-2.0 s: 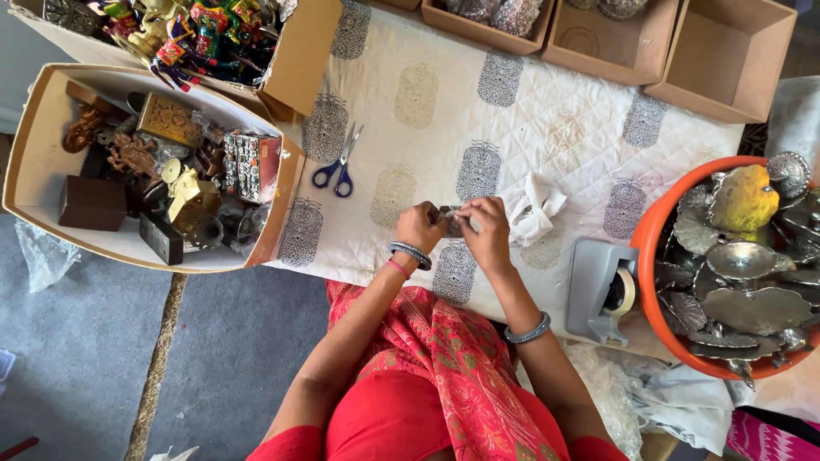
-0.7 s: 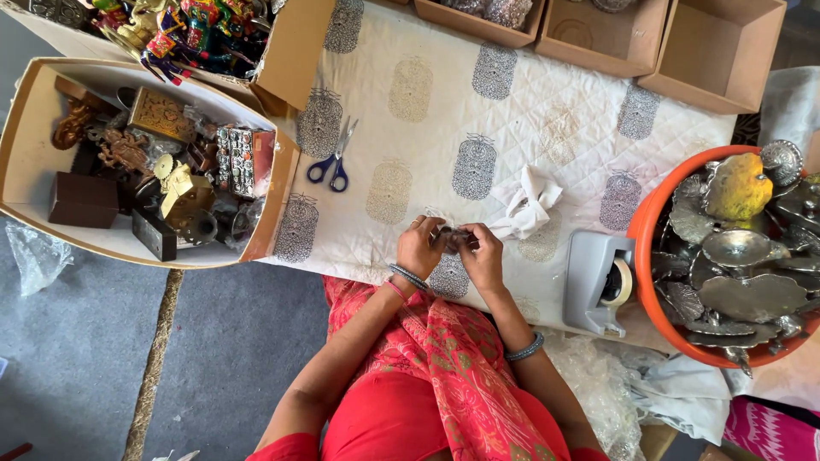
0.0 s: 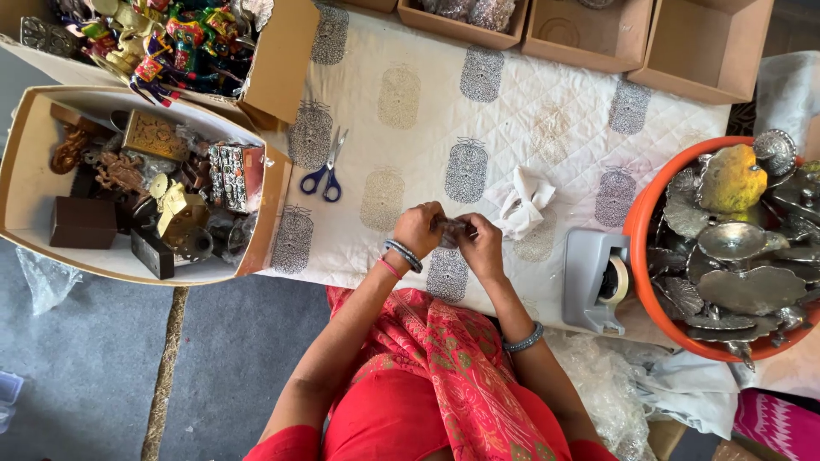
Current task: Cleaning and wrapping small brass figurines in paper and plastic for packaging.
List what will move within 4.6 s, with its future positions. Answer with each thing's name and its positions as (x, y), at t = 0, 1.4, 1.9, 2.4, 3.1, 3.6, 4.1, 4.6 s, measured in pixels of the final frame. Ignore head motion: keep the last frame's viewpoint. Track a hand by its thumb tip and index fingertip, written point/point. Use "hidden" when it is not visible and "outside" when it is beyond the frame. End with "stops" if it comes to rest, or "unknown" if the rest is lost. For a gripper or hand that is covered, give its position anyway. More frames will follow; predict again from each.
plastic-wrapped small figurine: (450, 230) (446, 203) (432, 204) (460, 222) (455, 224) (448, 206) (456, 211) (455, 206)
left hand: (441, 224)/(440, 219) (435, 201)/(432, 193) (403, 208)/(408, 203) (428, 226)/(429, 221) (434, 228)/(434, 229) (431, 222)/(428, 224) (437, 226)/(433, 227) (427, 226)/(434, 220)
right hand: (454, 228)/(457, 223) (447, 203)/(449, 201) (484, 212)/(479, 206) (462, 231)/(466, 221) (459, 233)/(461, 213) (458, 229)/(462, 218) (464, 234)/(472, 211) (454, 236)/(454, 227)

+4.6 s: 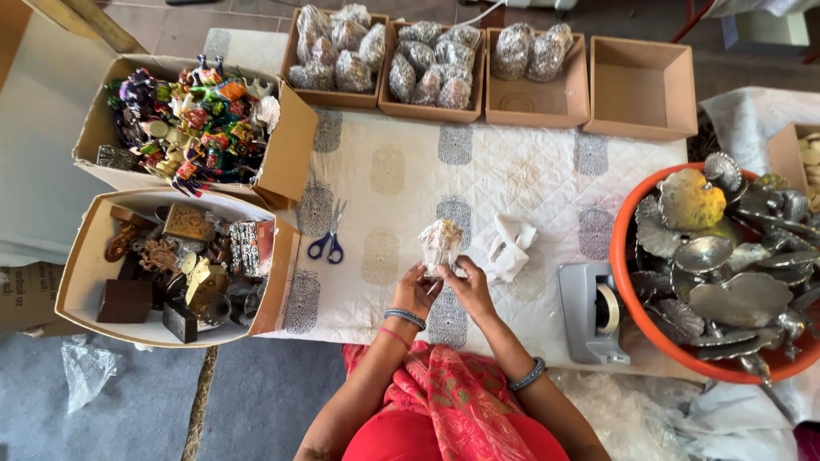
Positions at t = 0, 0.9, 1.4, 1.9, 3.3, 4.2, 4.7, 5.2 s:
plastic-wrapped small figurine: (441, 243) (423, 232) (412, 233) (458, 203) (561, 76) (554, 66) (520, 71) (507, 59)
left hand: (420, 266)/(426, 260) (406, 250)/(406, 237) (396, 237)/(408, 234) (405, 219)/(410, 219) (414, 227)/(400, 204) stops
right hand: (440, 268)/(442, 261) (420, 247)/(432, 226) (412, 247)/(423, 232) (453, 219)/(463, 215) (562, 90)/(576, 88) (561, 79)/(575, 79) (529, 89)/(536, 78) (509, 78)/(517, 67)

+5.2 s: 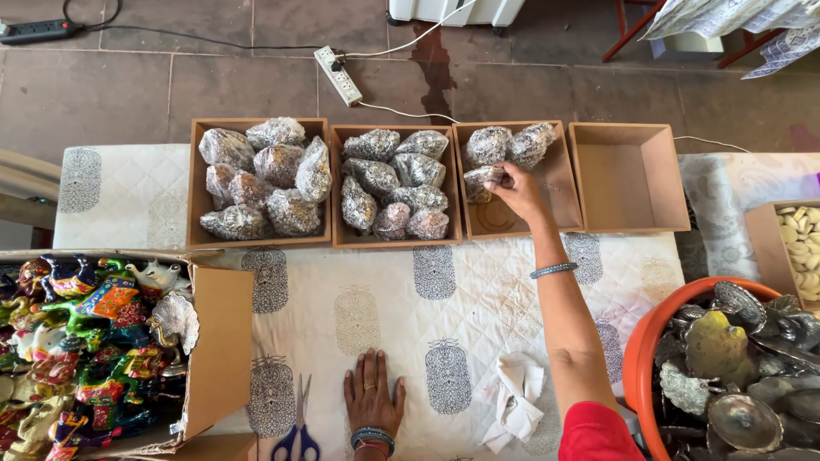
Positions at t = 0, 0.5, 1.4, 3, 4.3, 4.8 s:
white wiping cloth: (516, 402) (516, 402) (520, 414) (531, 365) (530, 350) (529, 350)
right hand: (483, 187)/(489, 170) (500, 198)/(523, 175) (517, 405)/(537, 379) (521, 377)/(539, 361) (527, 363)/(541, 349) (527, 365)/(541, 352)

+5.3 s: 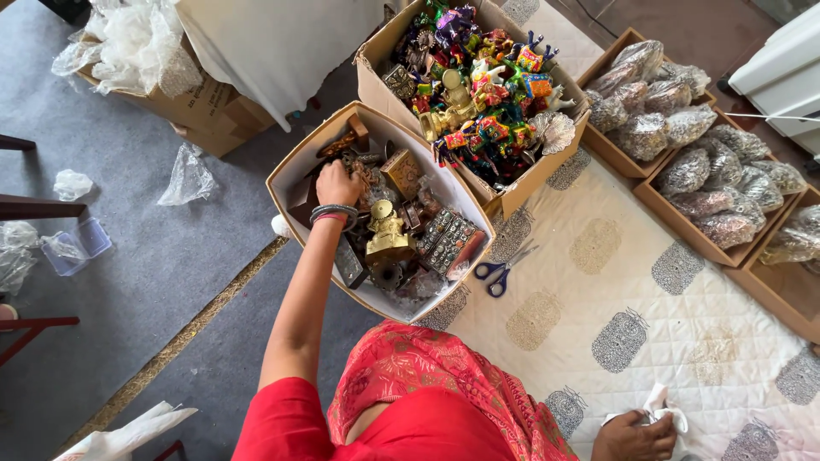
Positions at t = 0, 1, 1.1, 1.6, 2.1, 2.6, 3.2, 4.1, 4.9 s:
white wiping cloth: (660, 407) (661, 412) (660, 413) (661, 413) (645, 407) (632, 409) (634, 415) (591, 341) (580, 355)
ornate copper-brown figurine: (360, 178) (351, 184) (347, 181) (338, 183) (423, 215) (582, 322) (631, 379) (593, 365) (605, 360)
left hand: (358, 170)/(342, 167) (345, 174)/(338, 167) (342, 177)/(336, 169) (322, 176)/(321, 169) (397, 201)/(399, 190) (570, 304)/(565, 296) (575, 367)/(575, 336) (553, 349)/(552, 343) (553, 347)/(554, 340)
right hand: (641, 413)/(664, 418) (641, 419)/(666, 423) (640, 420)/(665, 423) (639, 419)/(663, 423) (625, 412)/(652, 415) (609, 410)/(638, 413) (611, 417)/(638, 413) (582, 361)/(581, 342) (584, 362)/(572, 341)

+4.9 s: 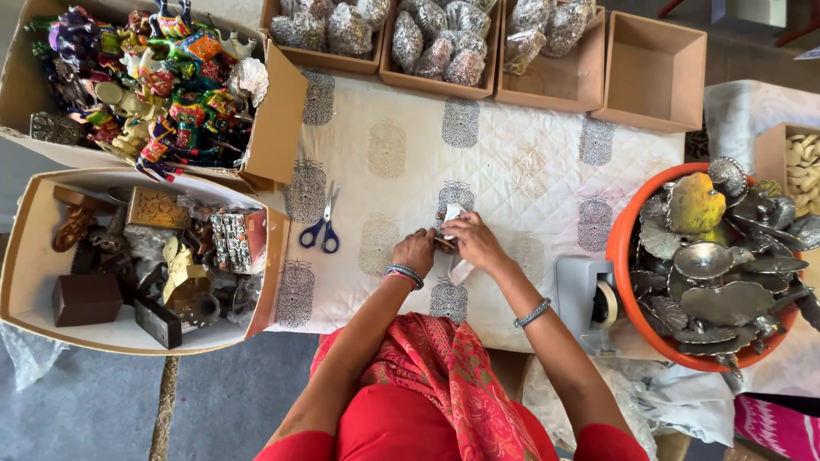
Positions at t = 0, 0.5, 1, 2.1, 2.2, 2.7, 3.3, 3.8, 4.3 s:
white wiping cloth: (456, 233) (454, 217) (465, 227) (475, 253) (493, 244) (477, 251) (472, 235) (480, 239) (498, 241)
ornate copper-brown figurine: (445, 233) (447, 239) (451, 241) (458, 239) (466, 237) (487, 250) stops
left hand: (432, 244)/(431, 238) (431, 244)/(431, 238) (432, 244)/(431, 239) (432, 246)/(430, 240) (430, 246)/(427, 240) (470, 249)/(463, 249) (439, 232)/(441, 232) (435, 240)/(428, 212) (432, 256)/(445, 233)
right hand: (463, 237)/(444, 227) (463, 231)/(444, 227) (479, 238)/(463, 229) (485, 258)/(477, 238) (502, 252)/(500, 232) (491, 243)/(489, 230) (494, 241)/(493, 233) (506, 234)/(512, 233) (531, 228)/(537, 222)

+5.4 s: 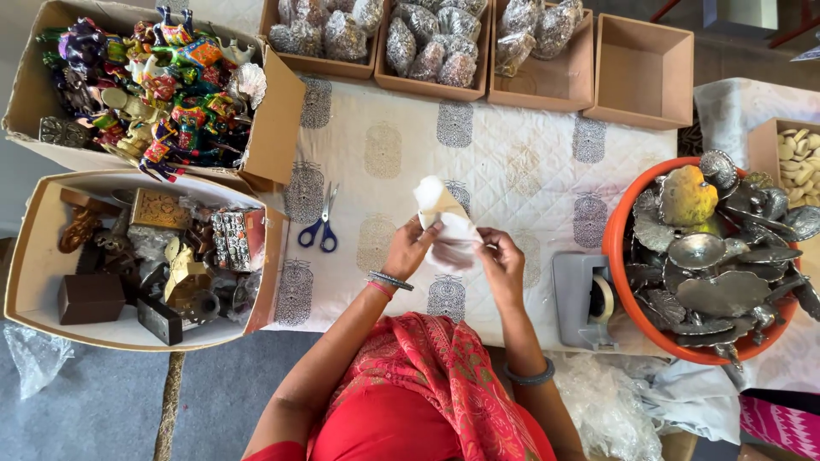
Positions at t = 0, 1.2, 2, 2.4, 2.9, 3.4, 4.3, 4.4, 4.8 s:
white wiping cloth: (447, 227) (463, 238) (458, 269) (456, 255) (453, 241) (459, 257) (456, 206) (440, 210) (446, 208)
ornate copper-brown figurine: (446, 214) (446, 214) (446, 214) (446, 214) (446, 214) (446, 214) (438, 223) (434, 231) (433, 224)
left hand: (436, 225)/(438, 222) (450, 256)/(437, 208) (452, 258)/(452, 264) (434, 221)/(432, 203) (444, 248)/(448, 242) (423, 239)/(441, 244) (432, 246)/(430, 234) (424, 245)/(427, 237) (424, 246)/(426, 240)
right hand: (473, 246)/(475, 242) (489, 245)/(486, 233) (485, 236)/(495, 209) (466, 259)/(464, 242) (471, 248)/(470, 229) (486, 251)/(480, 249) (460, 211)/(471, 191) (448, 224)/(449, 200) (463, 220)/(449, 208)

